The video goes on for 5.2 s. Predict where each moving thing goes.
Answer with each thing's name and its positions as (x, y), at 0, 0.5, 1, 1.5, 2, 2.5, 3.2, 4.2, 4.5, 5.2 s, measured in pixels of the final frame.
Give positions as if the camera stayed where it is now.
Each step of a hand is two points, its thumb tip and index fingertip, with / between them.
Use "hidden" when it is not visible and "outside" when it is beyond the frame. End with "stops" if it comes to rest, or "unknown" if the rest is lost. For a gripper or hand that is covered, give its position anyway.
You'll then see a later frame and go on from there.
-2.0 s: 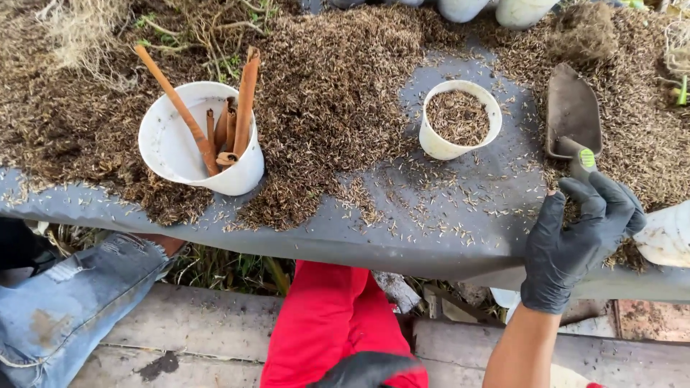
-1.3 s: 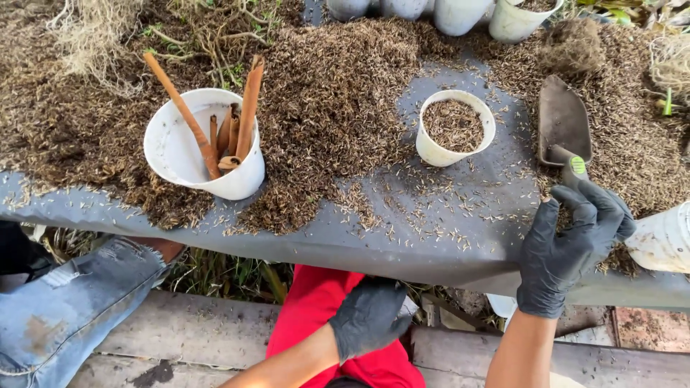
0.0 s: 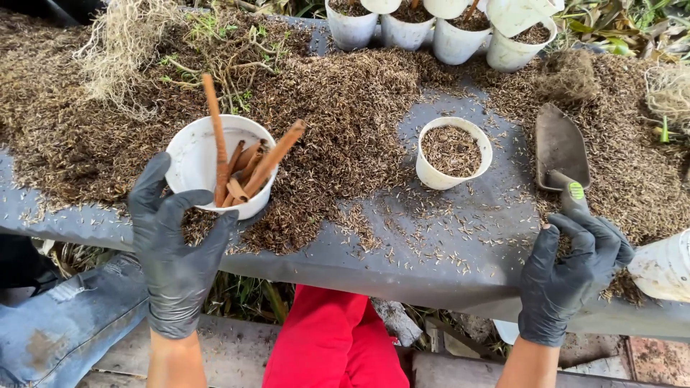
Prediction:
white plastic cup of cinnamon sticks: (221, 168) (231, 183) (222, 176) (213, 168) stops
long cinnamon stick: (218, 138) (230, 151) (222, 146) (210, 132) (215, 140) (240, 125) (187, 117) (378, 193) (391, 188) (375, 183)
left hand: (231, 213)/(208, 195) (261, 242)/(232, 214) (256, 217)/(219, 182) (222, 193)/(183, 162) (263, 162)/(197, 78) (240, 128)/(239, 82) (168, 108)/(155, 83) (346, 187)/(345, 163) (367, 180)/(363, 161) (353, 184)/(350, 166)
right hand: (554, 223)/(553, 215) (554, 220)/(556, 213) (554, 221)/(556, 214) (554, 222)/(554, 216) (553, 221)/(553, 215) (553, 222)/(553, 215) (553, 220)/(551, 215) (537, 223)/(542, 215) (428, 210)/(437, 183) (406, 190)/(404, 176)

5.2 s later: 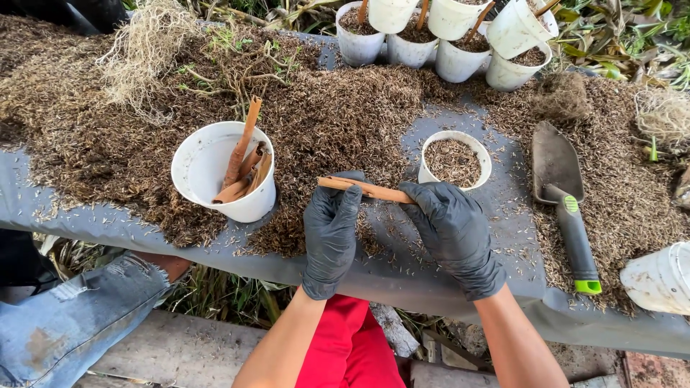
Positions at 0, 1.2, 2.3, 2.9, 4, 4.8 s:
long cinnamon stick: (377, 192) (384, 145) (421, 203) (392, 213) (358, 123) (362, 130)
left hand: (357, 191)/(355, 174) (404, 163)/(393, 158) (429, 198)/(404, 189) (400, 212)/(391, 188) (389, 161)/(380, 156) (384, 139)/(372, 145)
right hand: (407, 199)/(405, 185) (391, 169)/(392, 166) (402, 211)/(395, 206) (381, 214)/(384, 180) (387, 184)/(388, 166) (404, 173)/(399, 171)

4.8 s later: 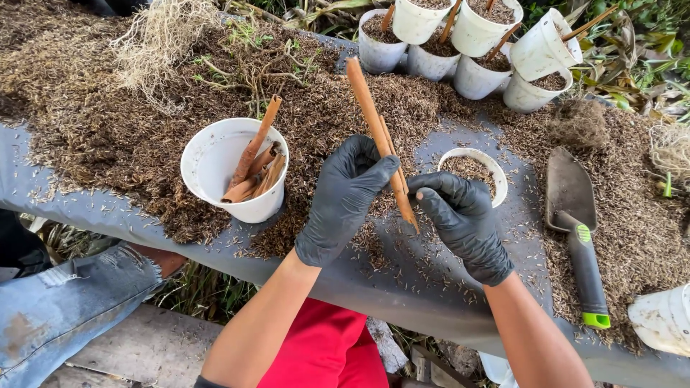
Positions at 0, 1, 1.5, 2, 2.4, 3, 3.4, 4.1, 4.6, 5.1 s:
long cinnamon stick: (381, 140) (399, 160) (422, 163) (464, 123) (468, 118) (459, 123) (459, 126) (455, 127) stops
left hand: (403, 152)/(389, 157) (414, 189)/(408, 183) (415, 193)/(414, 186) (428, 186)/(422, 182) (421, 193)/(410, 188) (410, 187)/(400, 187) (410, 191)/(398, 188) (403, 189)/(395, 177) (403, 189)/(396, 180) (405, 196)/(400, 184)
right hand: (419, 188)/(413, 186) (404, 195)/(409, 186) (415, 189)/(424, 172) (439, 147)/(444, 144) (451, 132)/(455, 128) (441, 137)/(448, 134) (438, 137)/(448, 133) (439, 141)/(450, 131) (437, 143)/(443, 134) (438, 150)/(447, 133)

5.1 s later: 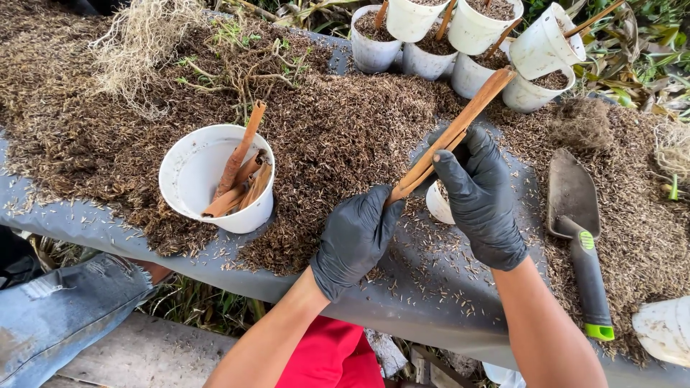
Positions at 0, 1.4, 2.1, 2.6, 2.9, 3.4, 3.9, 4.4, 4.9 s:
long cinnamon stick: (450, 134) (444, 139) (445, 141) (443, 141) (446, 142) (445, 144) (447, 145) (450, 148) (416, 118)
thin split strip of cinnamon bark: hidden hidden hidden hidden hidden (435, 176) (435, 176) (441, 178) (459, 141)
left hand: (399, 204)/(393, 192) (409, 202)/(386, 223) (409, 208)/(390, 227) (409, 205)/(389, 222) (410, 207)/(394, 229) (405, 209)/(398, 234) (406, 211)/(391, 232) (405, 208)/(396, 237) (388, 203)/(393, 227)
right hand: (433, 156)/(443, 137) (432, 156)/(437, 142) (425, 160)/(431, 143) (430, 156)/(434, 144) (427, 163)/(431, 145) (435, 161)/(440, 148) (418, 181)/(425, 144) (441, 178)/(428, 154) (433, 153)/(434, 138)

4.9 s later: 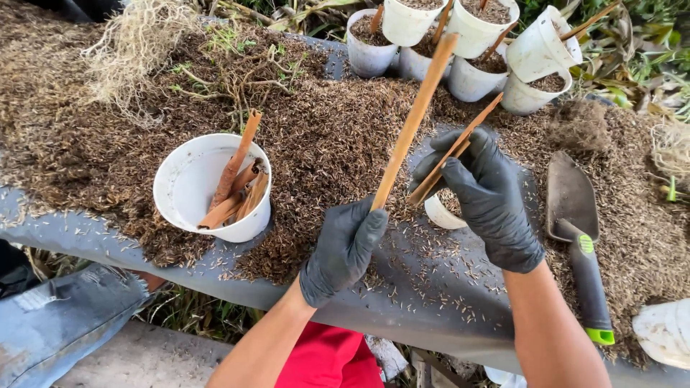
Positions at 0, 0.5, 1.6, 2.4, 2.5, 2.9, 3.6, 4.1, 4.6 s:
long cinnamon stick: (413, 125) (412, 147) (401, 154) (399, 159) (399, 158) (399, 157) (402, 163) (402, 165) (397, 152)
thin split strip of cinnamon bark: (457, 148) (474, 133) (546, 154) (522, 180) (521, 184) (531, 173) (518, 174) (514, 175) (509, 177)
left hand: (386, 211)/(391, 235) (392, 202)/(383, 213) (376, 193)/(377, 200) (381, 196)/(369, 195) (378, 196)/(369, 192) (376, 198)/(368, 184) (381, 200)/(370, 188) (380, 201)/(371, 193) (371, 205)/(362, 197)
right hand: (431, 160)/(431, 145) (461, 141)/(462, 126) (588, 171)/(569, 136) (530, 186)/(522, 171) (528, 191)/(516, 174) (536, 176)/(528, 160) (528, 171)/(529, 158) (524, 172)/(523, 161) (515, 173)/(514, 162)

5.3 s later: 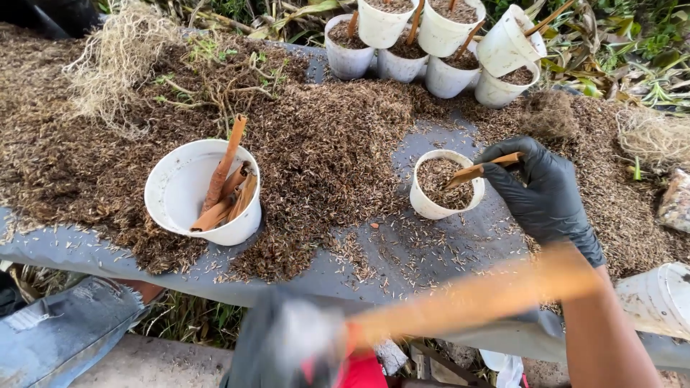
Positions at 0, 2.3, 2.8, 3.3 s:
long cinnamon stick: (469, 302) hidden hidden (478, 370)

